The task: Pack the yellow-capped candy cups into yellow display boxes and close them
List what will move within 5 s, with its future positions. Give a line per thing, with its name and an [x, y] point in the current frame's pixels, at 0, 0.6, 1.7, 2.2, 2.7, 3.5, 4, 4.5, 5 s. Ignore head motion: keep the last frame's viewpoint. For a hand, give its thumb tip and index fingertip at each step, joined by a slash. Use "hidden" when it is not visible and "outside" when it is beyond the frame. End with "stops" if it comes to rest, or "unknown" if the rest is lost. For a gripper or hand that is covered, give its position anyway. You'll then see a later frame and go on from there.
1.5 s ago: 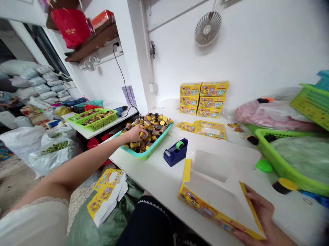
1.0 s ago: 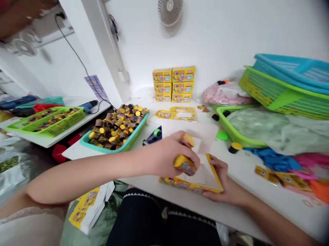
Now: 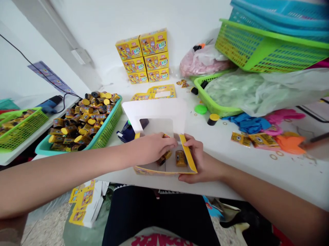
bunch of yellow-capped candy cups: [171, 156] [167, 156] [171, 158] [175, 157] [179, 156] hidden hidden hidden [163, 149]
left hand: [172, 149]/[174, 149] [150, 146]/[154, 148] [163, 165]/[165, 143] unknown

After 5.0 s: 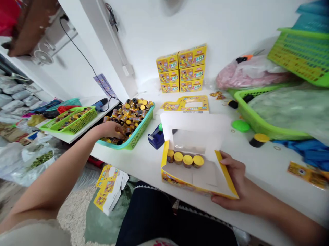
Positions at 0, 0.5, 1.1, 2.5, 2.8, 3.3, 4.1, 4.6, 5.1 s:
open yellow display box: [195, 164] [193, 159] [197, 159] [186, 164] [186, 162] [191, 165] [187, 164] [185, 169] [168, 153]
yellow-capped candy cup: [119, 134] [207, 173] [210, 164] stops
bunch of yellow-capped candy cups: hidden hidden hidden hidden hidden [120, 127] [131, 123] [123, 122] [121, 122]
left hand: [123, 135]/[121, 132] [204, 174]/[211, 160] [198, 181]/[184, 181] [143, 102]/[141, 100] [137, 112]/[137, 111] [117, 138]/[128, 123] [128, 132]/[138, 118] [127, 129]/[131, 118] [127, 130]/[131, 129]
right hand: [214, 197]/[220, 161] [213, 199]/[220, 163] [213, 201]/[219, 164] [217, 192]/[219, 161] [217, 192]/[219, 161] [221, 193]/[222, 162] [214, 190]/[221, 162] [218, 207]/[219, 160] unknown

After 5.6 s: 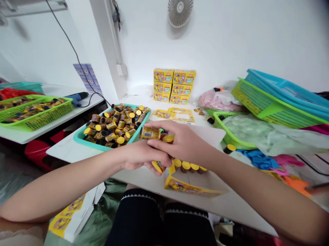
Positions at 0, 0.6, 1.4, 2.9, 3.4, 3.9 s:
bunch of yellow-capped candy cups: [157, 147] [144, 168] [144, 173] [152, 181] [146, 176] [160, 190]
left hand: [171, 165]/[173, 157] [147, 175]/[148, 153] [145, 171]/[146, 156] [154, 166]/[157, 150] [151, 164]/[152, 160] [160, 170]/[157, 160]
right hand: [154, 139]/[148, 125] [174, 170]/[171, 166] [186, 174]/[184, 175] [179, 154]/[167, 153] [193, 174]/[187, 167] [162, 195]/[152, 177]

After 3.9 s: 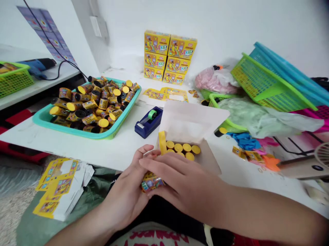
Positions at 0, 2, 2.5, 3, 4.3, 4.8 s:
open yellow display box: [189, 141] hidden [188, 153] [188, 154] [188, 145] [188, 145]
bunch of yellow-capped candy cups: [152, 179] [188, 158] stops
bunch of yellow-capped candy cups: hidden hidden [77, 99] hidden [52, 84] [146, 142]
left hand: [153, 159]/[148, 146] [191, 138]/[198, 132] [87, 98]/[80, 93] unknown

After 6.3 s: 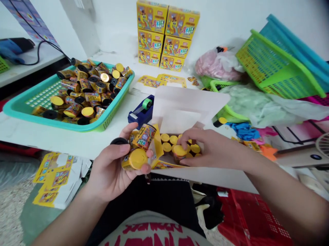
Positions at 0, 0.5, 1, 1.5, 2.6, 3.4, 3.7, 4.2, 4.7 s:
bunch of yellow-capped candy cups: [137, 146] [140, 154] [120, 164] [119, 164] [92, 153] [107, 162] [122, 180] [158, 137] [180, 136]
left hand: [132, 145]/[135, 127] [139, 155]/[140, 133] [137, 174]/[132, 141] [136, 176]/[131, 145] [73, 151]/[110, 122] [93, 174]/[128, 135] [102, 205]/[156, 154] [156, 153]/[143, 133] [171, 133]/[178, 131]
right hand: [184, 160]/[183, 150] [177, 141]/[163, 133] [181, 154]/[175, 138] [179, 158]/[166, 157] [175, 157]/[169, 146] [170, 150]/[172, 151] [154, 189]/[147, 149] [181, 145]/[183, 132] [178, 138]/[175, 130]

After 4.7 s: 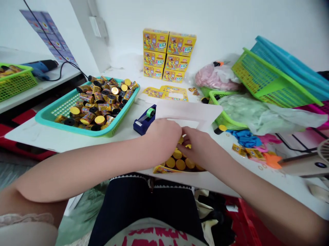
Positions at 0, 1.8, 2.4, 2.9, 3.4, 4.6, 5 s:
bunch of yellow-capped candy cups: [180, 141] [166, 136] [166, 136] [166, 136] [166, 136] hidden hidden
bunch of yellow-capped candy cups: hidden [103, 110] [106, 109] [103, 108] [97, 94] [160, 146] [161, 139]
left hand: [172, 139]/[179, 137] [105, 125]/[112, 105] [105, 121]/[113, 106] [105, 118]/[108, 110] [106, 100]/[109, 92] [156, 133]/[164, 135] [159, 130]/[164, 131]

